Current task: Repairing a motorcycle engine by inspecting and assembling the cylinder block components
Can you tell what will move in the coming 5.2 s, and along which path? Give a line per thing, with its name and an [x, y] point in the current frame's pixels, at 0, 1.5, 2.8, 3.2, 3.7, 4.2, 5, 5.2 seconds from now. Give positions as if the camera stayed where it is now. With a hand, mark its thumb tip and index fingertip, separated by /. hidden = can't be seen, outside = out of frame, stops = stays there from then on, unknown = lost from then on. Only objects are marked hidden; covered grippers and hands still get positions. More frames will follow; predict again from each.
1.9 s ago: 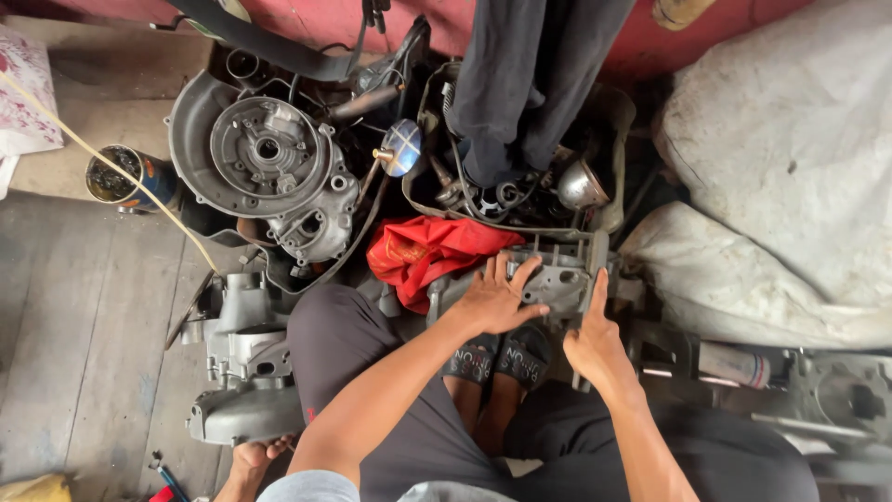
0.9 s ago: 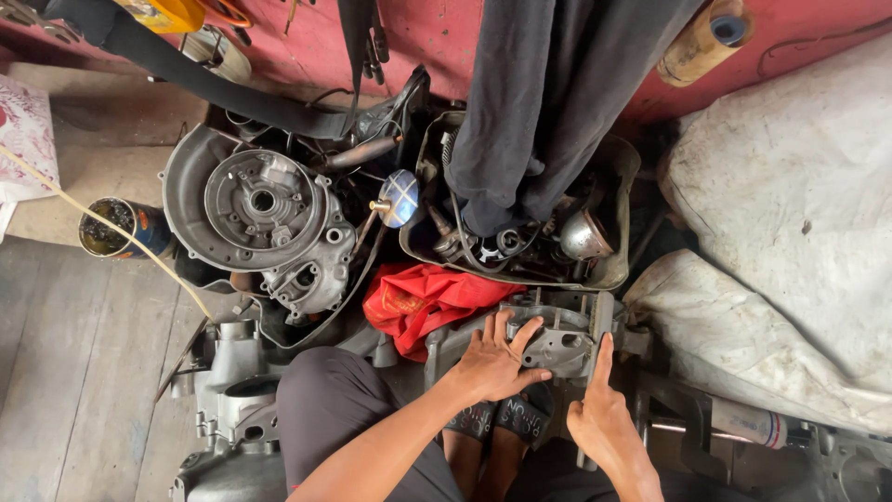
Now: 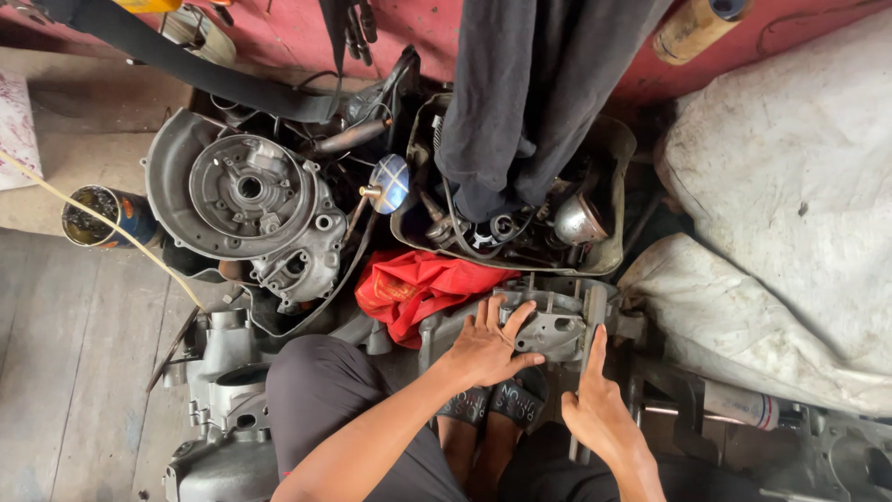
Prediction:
long flat metal file: [588, 370] [661, 406] [591, 410] [591, 384] [586, 382] [591, 366] [587, 395] [582, 400]
right hand: [572, 395]/[608, 328] [637, 410]/[652, 374] [567, 421]/[568, 399] [587, 388]/[598, 356] [579, 384]/[593, 354] [589, 363]/[603, 335] [587, 401]/[604, 367] [577, 406]/[598, 367]

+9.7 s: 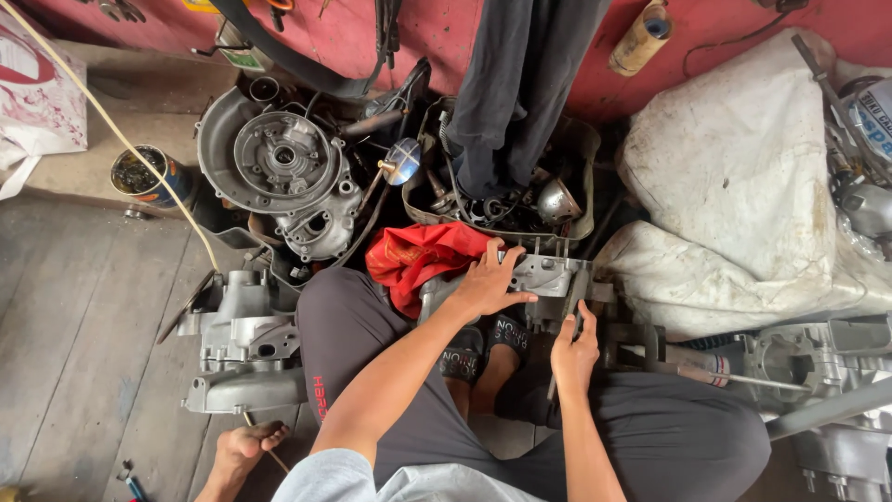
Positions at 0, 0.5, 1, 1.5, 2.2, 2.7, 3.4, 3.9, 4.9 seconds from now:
right hand: [575, 318]/[582, 301] [570, 325]/[573, 309] [565, 321]/[577, 309] [568, 316]/[578, 305] [566, 317]/[575, 304] [564, 306]/[572, 294] [571, 300]/[580, 290] [568, 302]/[577, 293] [565, 314]/[573, 299]

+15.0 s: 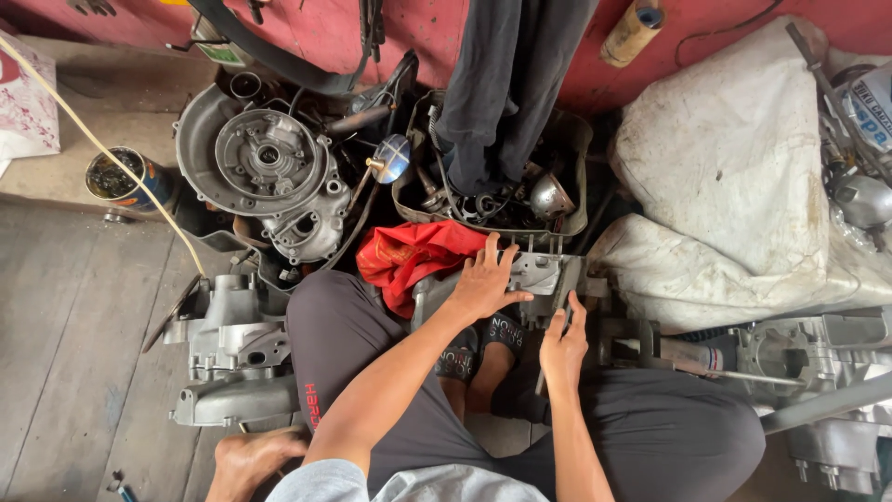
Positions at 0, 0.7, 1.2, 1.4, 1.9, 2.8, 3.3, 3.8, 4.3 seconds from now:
right hand: [564, 314]/[574, 294] [564, 311]/[571, 293] [568, 315]/[575, 297] [558, 321]/[568, 301] [568, 313]/[576, 294] [561, 316]/[572, 298] [561, 308]/[573, 288] [544, 332]/[559, 308] [547, 328]/[562, 306]

